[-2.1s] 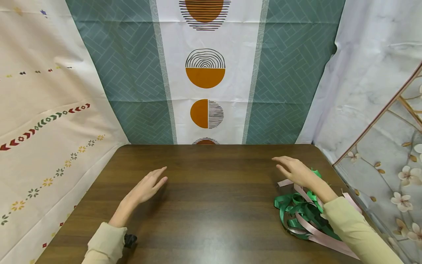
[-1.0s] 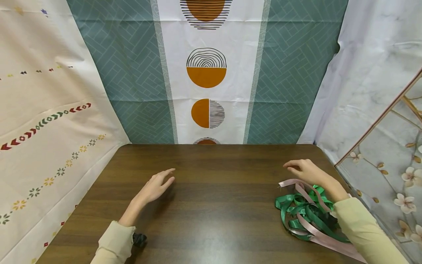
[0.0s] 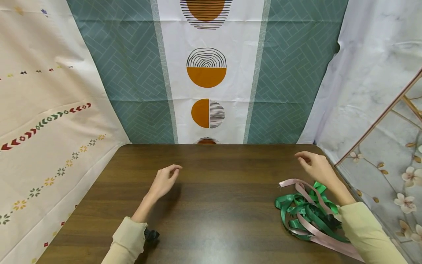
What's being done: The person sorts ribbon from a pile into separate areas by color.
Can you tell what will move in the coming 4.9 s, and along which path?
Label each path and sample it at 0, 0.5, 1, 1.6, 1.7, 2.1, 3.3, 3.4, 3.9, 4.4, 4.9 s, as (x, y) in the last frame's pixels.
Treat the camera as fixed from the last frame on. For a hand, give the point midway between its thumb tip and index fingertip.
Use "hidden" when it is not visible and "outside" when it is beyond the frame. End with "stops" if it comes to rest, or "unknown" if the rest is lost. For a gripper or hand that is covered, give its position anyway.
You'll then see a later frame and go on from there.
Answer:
bright green satin ribbon: (319, 194) (319, 194) (319, 194) (319, 194) (319, 194) (319, 194) (319, 194) (318, 192) (319, 193) (320, 194) (309, 195)
left hand: (178, 170) (189, 172) (199, 171) (205, 172) (206, 172) (211, 173) (227, 174) (229, 174) (239, 178) (252, 178) (266, 173)
right hand: (296, 158) (300, 163) (303, 168) (308, 172) (309, 173) (313, 176) (317, 184) (316, 185) (319, 183) (309, 175) (294, 167)

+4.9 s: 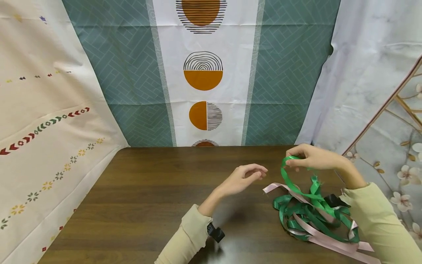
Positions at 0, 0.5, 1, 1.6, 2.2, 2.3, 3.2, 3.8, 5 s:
bright green satin ribbon: (301, 192) (276, 198) (249, 181) (225, 156) (228, 154) (228, 154) (220, 156) (216, 159) (216, 164)
left hand: (263, 173) (271, 169) (251, 171) (216, 162) (188, 161) (183, 161) (157, 166) (149, 166) (142, 159)
right hand: (289, 167) (279, 172) (281, 149) (289, 138) (286, 144) (286, 146) (284, 147) (282, 151) (290, 153)

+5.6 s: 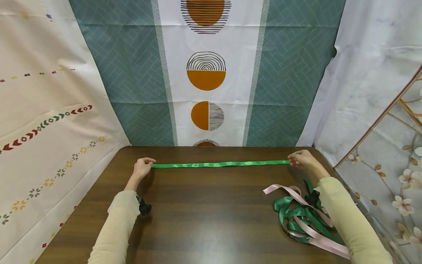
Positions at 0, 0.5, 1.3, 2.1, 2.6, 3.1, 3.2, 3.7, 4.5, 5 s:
left hand: (151, 162) (151, 164) (157, 162) (165, 165) (169, 167) (174, 165) (175, 165) (178, 167) (193, 173) (205, 180)
right hand: (288, 157) (284, 154) (274, 151) (271, 150) (270, 152) (268, 154) (268, 155) (268, 158) (268, 174) (270, 187)

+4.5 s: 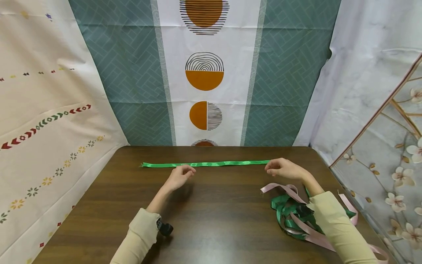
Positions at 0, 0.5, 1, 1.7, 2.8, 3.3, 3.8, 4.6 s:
dark green satin ribbon: (281, 207) (281, 207) (281, 207) (280, 213) (234, 208) (218, 158) (224, 159) (218, 168)
left hand: (192, 172) (203, 179) (213, 183) (223, 191) (232, 177) (193, 165) (168, 167) (158, 171)
right hand: (265, 172) (268, 186) (271, 198) (271, 204) (248, 175) (270, 152) (277, 155) (276, 165)

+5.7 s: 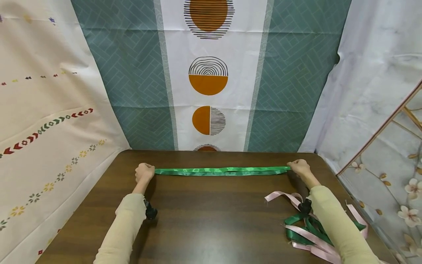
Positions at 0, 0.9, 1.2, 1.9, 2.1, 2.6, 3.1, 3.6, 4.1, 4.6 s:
left hand: (151, 170) (156, 165) (158, 164) (163, 165) (163, 165) (164, 165) (167, 166) (172, 170) (177, 173) (184, 178)
right hand: (287, 167) (284, 164) (285, 162) (281, 162) (279, 160) (278, 158) (274, 161) (270, 165) (268, 168) (270, 173)

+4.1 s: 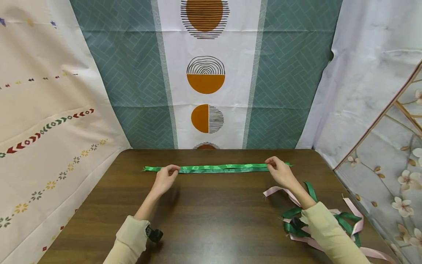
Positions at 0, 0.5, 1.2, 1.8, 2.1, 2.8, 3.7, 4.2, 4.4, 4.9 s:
dark green satin ribbon: hidden hidden hidden (304, 215) (304, 215) (305, 217) (279, 212) (252, 203) (242, 182) (255, 147)
left hand: (177, 170) (184, 175) (199, 183) (210, 187) (216, 190) (222, 192) (264, 187) (261, 198) (242, 190) (194, 166)
right hand: (266, 164) (267, 168) (273, 181) (283, 198) (290, 207) (290, 210) (253, 167) (281, 133) (307, 125) (318, 124)

